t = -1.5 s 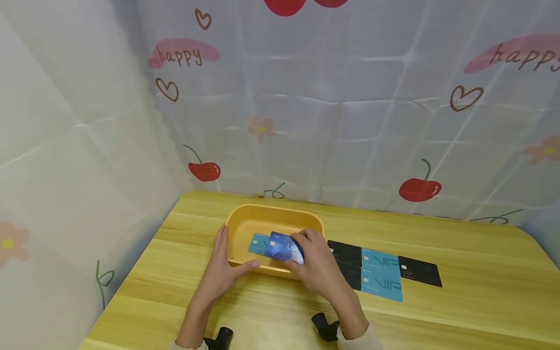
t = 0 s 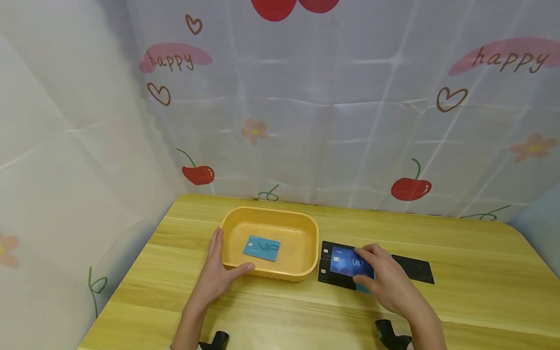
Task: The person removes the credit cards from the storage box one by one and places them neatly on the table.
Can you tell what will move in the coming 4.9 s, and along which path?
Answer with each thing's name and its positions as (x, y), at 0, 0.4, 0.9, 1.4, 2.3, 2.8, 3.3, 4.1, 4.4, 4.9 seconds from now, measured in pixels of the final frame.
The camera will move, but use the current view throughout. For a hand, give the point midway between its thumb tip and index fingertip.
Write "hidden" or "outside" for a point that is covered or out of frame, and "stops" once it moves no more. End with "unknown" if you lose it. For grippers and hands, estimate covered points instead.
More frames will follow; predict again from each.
dark blue VIP card: (352, 262) (383, 281) (416, 289) stops
right hand: (354, 266) (386, 282) (418, 290) (420, 295) (419, 295) (422, 291) (420, 289) (420, 287) (420, 287) (416, 278)

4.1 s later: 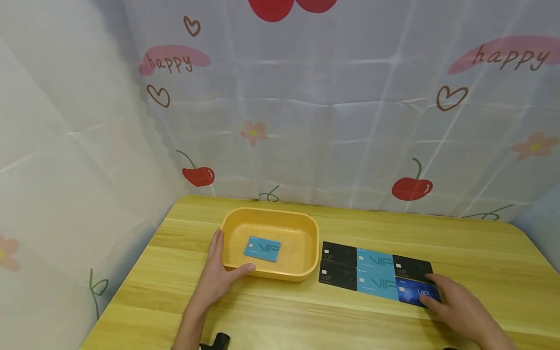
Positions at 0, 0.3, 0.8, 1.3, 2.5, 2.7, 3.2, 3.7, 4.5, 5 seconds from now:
right hand: (422, 287) (422, 287) (418, 278) (405, 259) (312, 258) (295, 255) (272, 249) (258, 244) (263, 251) (266, 250)

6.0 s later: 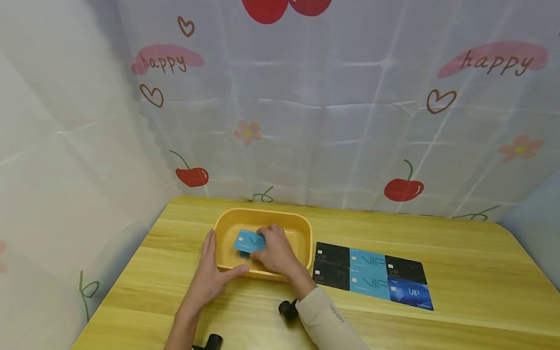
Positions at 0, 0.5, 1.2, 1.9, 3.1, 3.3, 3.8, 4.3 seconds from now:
light blue VIP card: (253, 242) (256, 234) (295, 243) (343, 267) (334, 298) stops
right hand: (255, 243) (260, 237) (298, 246) (344, 268) (336, 303) (336, 309) (337, 310) (336, 304)

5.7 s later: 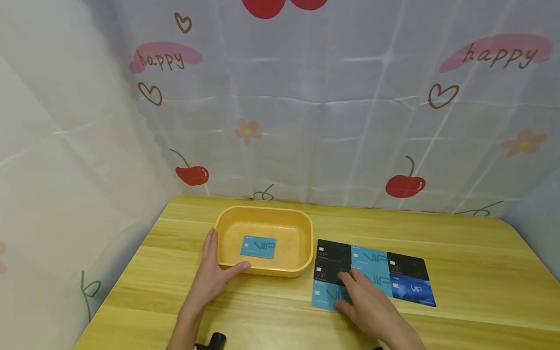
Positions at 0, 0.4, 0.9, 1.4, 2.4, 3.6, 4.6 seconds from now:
right hand: (337, 292) (334, 272) (335, 260) (332, 261) (301, 251) (259, 235) (261, 247)

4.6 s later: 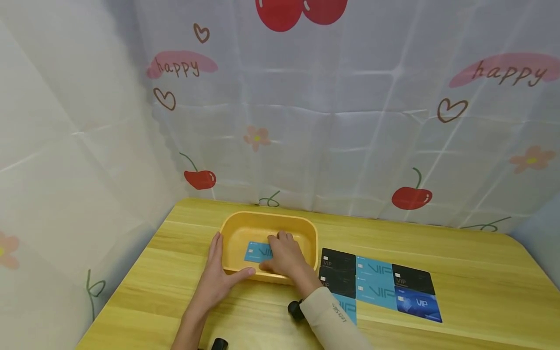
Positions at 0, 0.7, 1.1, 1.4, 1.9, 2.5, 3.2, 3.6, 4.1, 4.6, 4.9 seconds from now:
light blue VIP card: (261, 253) (263, 252) (262, 253) (262, 252) (260, 248) (259, 246) (265, 247) (278, 257) (304, 281) (334, 301) (353, 308)
right hand: (266, 253) (267, 257) (268, 257) (268, 257) (265, 248) (263, 247) (269, 250) (283, 259) (306, 282) (334, 303) (352, 313)

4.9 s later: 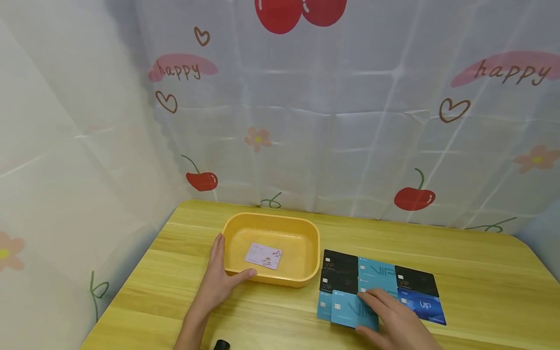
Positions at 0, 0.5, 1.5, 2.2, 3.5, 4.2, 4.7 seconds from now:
light blue VIP card: (355, 310) (380, 314) (384, 324) stops
right hand: (354, 315) (379, 318) (384, 326) (381, 324) (377, 322) (338, 293) (287, 264)

